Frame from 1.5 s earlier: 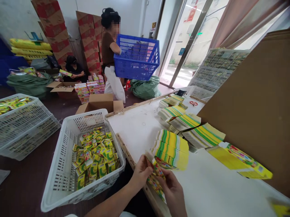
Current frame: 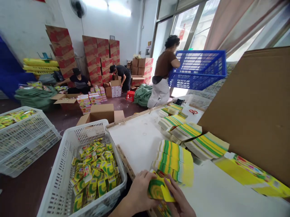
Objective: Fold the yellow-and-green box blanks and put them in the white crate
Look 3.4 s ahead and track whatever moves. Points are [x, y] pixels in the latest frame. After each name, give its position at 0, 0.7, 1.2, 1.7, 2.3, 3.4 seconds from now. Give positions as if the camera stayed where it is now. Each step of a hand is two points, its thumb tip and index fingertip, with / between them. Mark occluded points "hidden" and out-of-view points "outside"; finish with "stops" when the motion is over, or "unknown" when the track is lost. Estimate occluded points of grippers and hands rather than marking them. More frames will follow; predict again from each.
yellow-and-green box blank: [159, 189] [160, 197] [114, 154] hidden hidden hidden
yellow-and-green box blank: [162, 210] [162, 210] [162, 210] [162, 193] [162, 193] [158, 190]
left hand: [160, 206]/[158, 180] [162, 215]/[161, 187] [124, 171]/[123, 154] [159, 205]/[160, 185] [161, 198]/[158, 177] [154, 184]/[163, 178]
right hand: [165, 196]/[161, 181] [162, 205]/[158, 196] [173, 216]/[174, 206] [168, 207]/[167, 199] [167, 205]/[167, 199] [155, 202]/[163, 210]

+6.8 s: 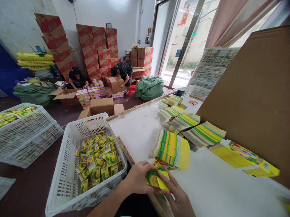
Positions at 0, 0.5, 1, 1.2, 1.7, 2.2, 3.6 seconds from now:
yellow-and-green box blank: [158, 179] [159, 180] [112, 142] hidden hidden hidden hidden
yellow-and-green box blank: [159, 166] [159, 166] [159, 166] [160, 171] [170, 168] [172, 165] [163, 161]
left hand: [160, 195]/[159, 171] [163, 197]/[160, 173] [124, 158]/[121, 145] [151, 181]/[152, 163] [151, 184]/[155, 169] [152, 182]/[156, 168] unknown
right hand: [162, 187]/[158, 173] [163, 186]/[158, 182] [165, 191]/[166, 183] [165, 193]/[161, 183] [169, 194]/[169, 181] [166, 191]/[165, 185] [148, 184]/[154, 187]

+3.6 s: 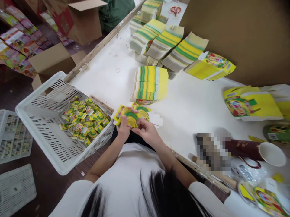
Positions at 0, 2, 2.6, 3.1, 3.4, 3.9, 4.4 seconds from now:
yellow-and-green box blank: [128, 117] [122, 128] [129, 123] [74, 109] hidden hidden hidden
yellow-and-green box blank: [143, 113] [143, 113] [143, 113] [143, 113] [135, 113] [137, 114] [135, 117]
right hand: [129, 129]/[136, 128] [140, 126]/[144, 108] [138, 131]/[131, 127] [148, 121]/[147, 117] [147, 121]/[145, 118] [146, 120]/[144, 117] [141, 125]/[146, 123]

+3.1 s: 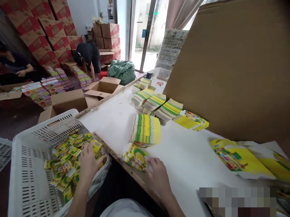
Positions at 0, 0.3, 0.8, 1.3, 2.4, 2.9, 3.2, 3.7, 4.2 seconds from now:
yellow-and-green box blank: [136, 157] [135, 155] [136, 157] [135, 160] [126, 162] [124, 161] [134, 161] [137, 166] [139, 165]
left hand: [103, 152]/[94, 141] [126, 158]/[124, 145] [130, 162]/[131, 148] [137, 165]/[131, 146] [122, 151]/[124, 153] [129, 172]/[124, 152] [142, 174]/[132, 147] [144, 175]/[139, 155] [140, 175]/[141, 158]
right hand: [147, 167]/[146, 161] [146, 167]/[144, 162] [145, 166]/[143, 162] [139, 171]/[145, 169] [128, 176]/[134, 174] [133, 173]/[130, 175] [143, 165]/[138, 163] [144, 162]/[139, 153] [136, 171]/[140, 151]

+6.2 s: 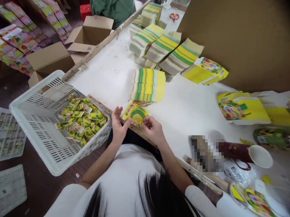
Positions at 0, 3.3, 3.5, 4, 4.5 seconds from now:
yellow-and-green box blank: [136, 115] [135, 120] stops
left hand: [132, 118]/[120, 107] [137, 134]/[135, 110] [139, 135]/[137, 117] [135, 132]/[133, 111] [135, 132]/[134, 116]
right hand: [140, 125]/[142, 123] [133, 129]/[131, 128] [133, 130]/[130, 132] [140, 120]/[138, 112] [136, 118]/[130, 113]

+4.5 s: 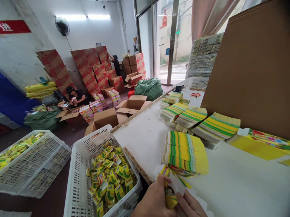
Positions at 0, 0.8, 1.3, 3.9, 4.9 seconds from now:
yellow-and-green box blank: [172, 192] [179, 197] [172, 194] [176, 202] outside
left hand: [176, 216]/[171, 184] outside/[176, 187] [180, 214]/[175, 187] outside/[174, 192] outside
right hand: [175, 189]/[166, 179] [180, 188]/[166, 181] [173, 197]/[164, 179] [178, 212]/[175, 203] outside/[182, 216]

